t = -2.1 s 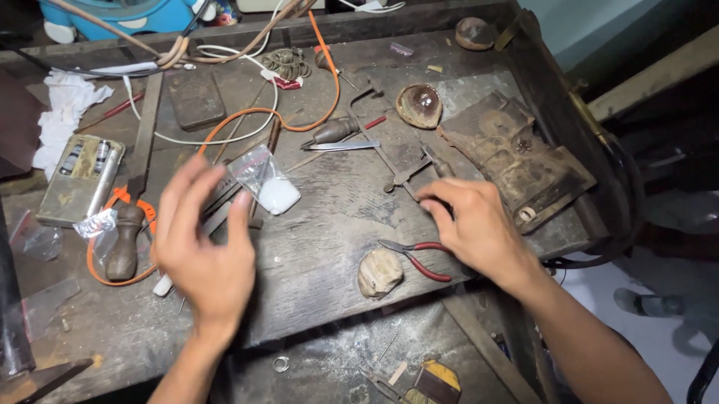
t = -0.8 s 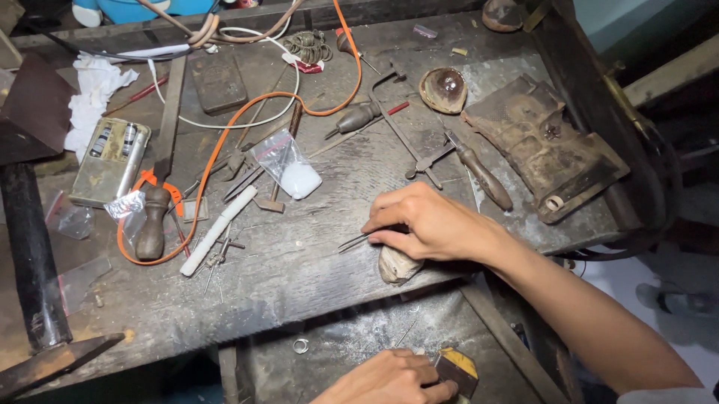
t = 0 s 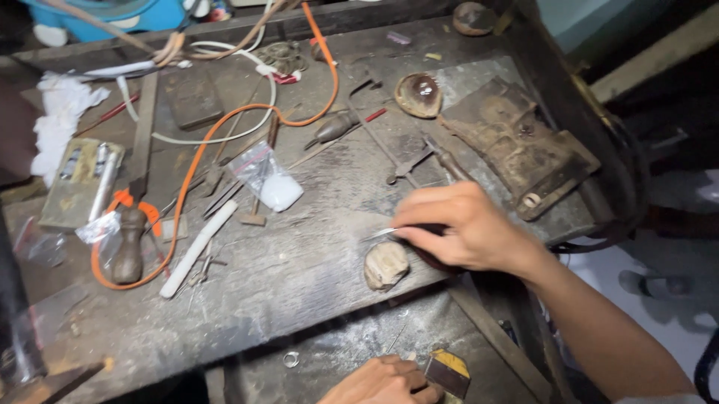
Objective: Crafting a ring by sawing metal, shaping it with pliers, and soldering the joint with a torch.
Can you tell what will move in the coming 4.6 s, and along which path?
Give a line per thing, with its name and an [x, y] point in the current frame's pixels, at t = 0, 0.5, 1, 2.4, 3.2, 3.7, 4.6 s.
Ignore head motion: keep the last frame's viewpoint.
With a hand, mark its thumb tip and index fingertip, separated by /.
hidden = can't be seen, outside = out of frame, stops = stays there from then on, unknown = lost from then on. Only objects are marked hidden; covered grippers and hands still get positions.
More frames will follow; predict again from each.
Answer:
metal tweezers: [393, 231] [623, 194] [581, 196] [573, 197] stops
right hand: [396, 233]/[392, 228] [619, 198]/[619, 191] [578, 199]/[575, 193] [566, 204]/[561, 194] stops

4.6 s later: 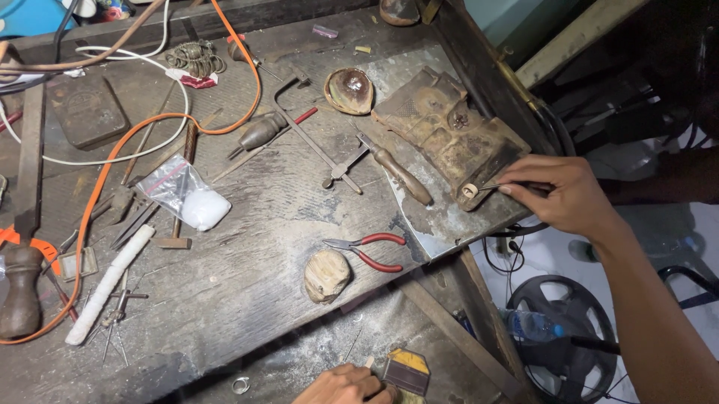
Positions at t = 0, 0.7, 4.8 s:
metal tweezers: [502, 186] [502, 186] [342, 207]
left hand: [391, 403]/[389, 394] [390, 400]/[386, 396] outside/[360, 373]
right hand: [499, 192]/[494, 183] [499, 191]/[493, 182] [557, 119]/[571, 133]

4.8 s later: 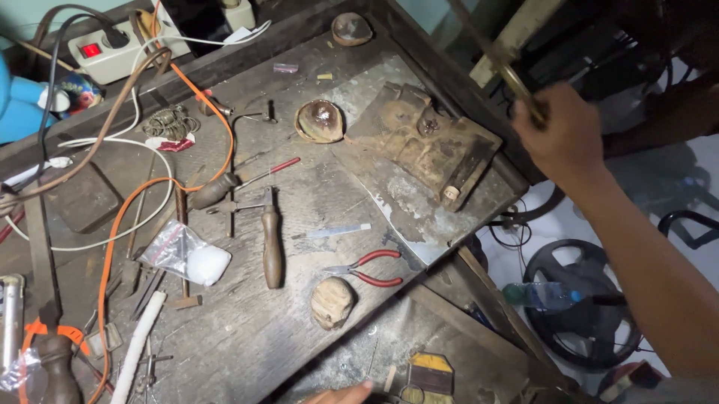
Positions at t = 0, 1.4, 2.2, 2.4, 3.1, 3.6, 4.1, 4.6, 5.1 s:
brass soldering torch: [506, 70] [511, 296] [513, 260] [501, 255] [531, 259] stops
blue lighter: hidden [477, 313] [535, 264] [525, 238] [503, 213] [494, 204] [492, 204] [486, 201] [486, 204]
left hand: outside/[383, 385] [553, 333]/[566, 334] [549, 321]/[523, 296] [546, 325]/[517, 302] [561, 333]/[544, 314] [563, 335]/[543, 312] [561, 336]/[542, 310] [566, 337]/[546, 311] [564, 337]/[547, 318]
right hand: [521, 106]/[538, 116] [488, 324]/[467, 303] [536, 245]/[533, 241] [532, 230]/[513, 231] [492, 213]/[492, 207] [476, 200]/[488, 202] [473, 199]/[504, 215] [469, 198]/[469, 187] [467, 204]/[481, 204]

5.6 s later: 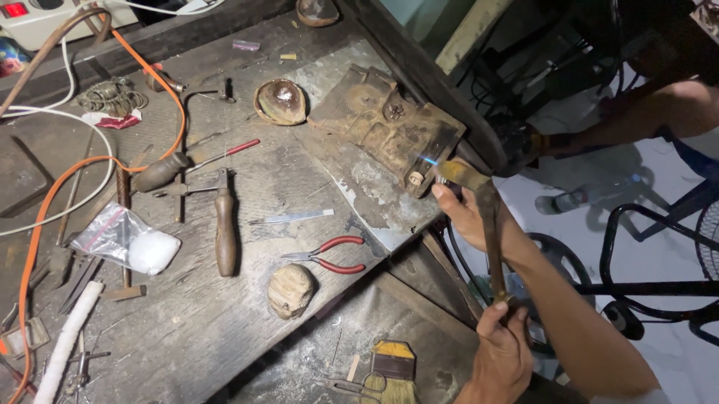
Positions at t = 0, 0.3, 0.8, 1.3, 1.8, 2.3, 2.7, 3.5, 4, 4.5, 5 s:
brass soldering torch: [493, 247] [490, 248] [469, 247] [494, 244] [506, 232] [511, 221] [490, 227] stops
blue lighter: [451, 189] [460, 228] [444, 291] stops
left hand: [522, 321]/[505, 307] [521, 320]/[504, 305] [513, 313]/[498, 300] [527, 316]/[514, 300] [535, 318]/[497, 291] [488, 381]/[487, 344] [370, 357]/[387, 325] [356, 356]/[378, 329] [357, 355]/[372, 335] stops
right hand: [435, 185]/[447, 197] [445, 233]/[451, 221] [446, 302]/[441, 285] [531, 294]/[513, 273] [526, 283]/[521, 287] [536, 268]/[543, 252] [520, 276]/[526, 260] [524, 278]/[532, 263] stops

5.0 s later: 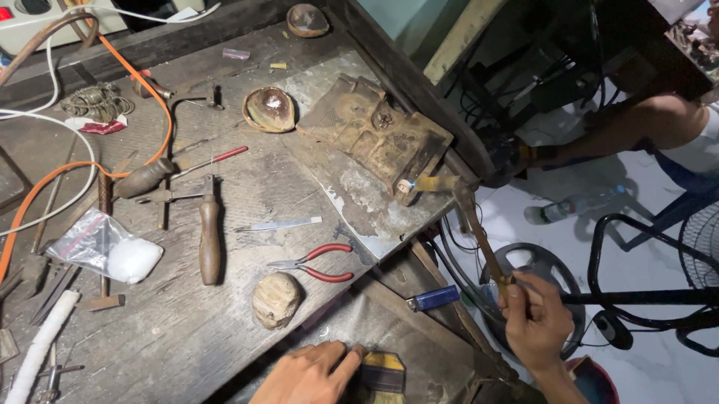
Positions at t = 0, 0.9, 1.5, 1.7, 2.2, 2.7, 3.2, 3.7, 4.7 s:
brass soldering torch: [482, 238] [479, 238] [481, 235] [483, 237] [483, 235] [483, 237] [461, 252] [475, 247] [471, 247]
blue lighter: [434, 299] [434, 299] [434, 299] [434, 299] [434, 299] [427, 318] stops
left hand: [345, 367]/[357, 348] [340, 373]/[355, 349] [342, 373]/[355, 353] [411, 392]/[404, 384] [474, 359]/[479, 350] [463, 372]/[455, 365] [416, 358]/[409, 362] [407, 363]/[410, 350] [499, 335]/[487, 291]
right hand: [511, 287]/[517, 275] [508, 287]/[515, 273] [513, 285]/[521, 269] [519, 286]/[525, 269] [518, 283]/[524, 267] [516, 288]/[523, 273] [486, 302]/[492, 290] [500, 300]/[507, 288] [503, 301]/[515, 288]

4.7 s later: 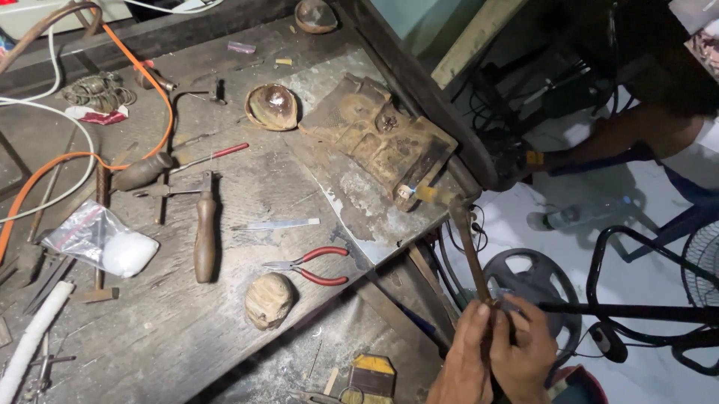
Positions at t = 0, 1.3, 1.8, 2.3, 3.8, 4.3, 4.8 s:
left hand: [492, 348]/[484, 302] [488, 324]/[492, 303] [491, 327]/[492, 303] [487, 326]/[489, 305] [490, 323]/[494, 307] stops
right hand: [499, 312]/[512, 300] [505, 318]/[503, 306] [506, 314]/[503, 306] [503, 317]/[505, 310] [457, 213]/[456, 212] [443, 214]/[439, 213] [430, 201]/[418, 205]

